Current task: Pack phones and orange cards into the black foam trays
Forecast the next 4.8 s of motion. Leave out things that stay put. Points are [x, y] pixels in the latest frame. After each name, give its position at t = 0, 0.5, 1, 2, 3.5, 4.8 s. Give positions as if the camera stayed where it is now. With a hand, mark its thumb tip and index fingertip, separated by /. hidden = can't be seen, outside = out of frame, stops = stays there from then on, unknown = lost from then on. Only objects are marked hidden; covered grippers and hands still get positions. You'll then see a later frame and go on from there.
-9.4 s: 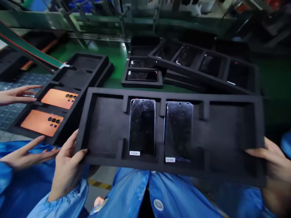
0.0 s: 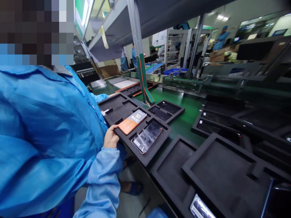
black foam tray with white tape scrap: [130, 123] [165, 146] [184, 166] [186, 167] [196, 173] [200, 178]
orange phone with 10 WAVE screen film: [133, 121] [173, 148] [193, 169] [199, 168] [181, 159] [189, 167]
left hand: [119, 124]/[122, 122] [150, 152]/[150, 143] [183, 200]/[194, 192] [205, 196]/[200, 162] [170, 152]/[188, 149] [182, 166]/[184, 147]

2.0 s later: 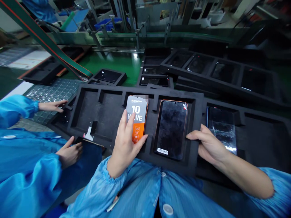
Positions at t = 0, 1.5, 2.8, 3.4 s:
black foam tray with white tape scrap: [130, 123] [141, 121] [139, 125] [144, 124]
orange phone with 10 WAVE screen film: [136, 118] [119, 120] [125, 123] [135, 117]
left hand: [145, 134]/[134, 113] [102, 120]/[125, 107] [116, 127]/[118, 107] [143, 130]/[141, 116]

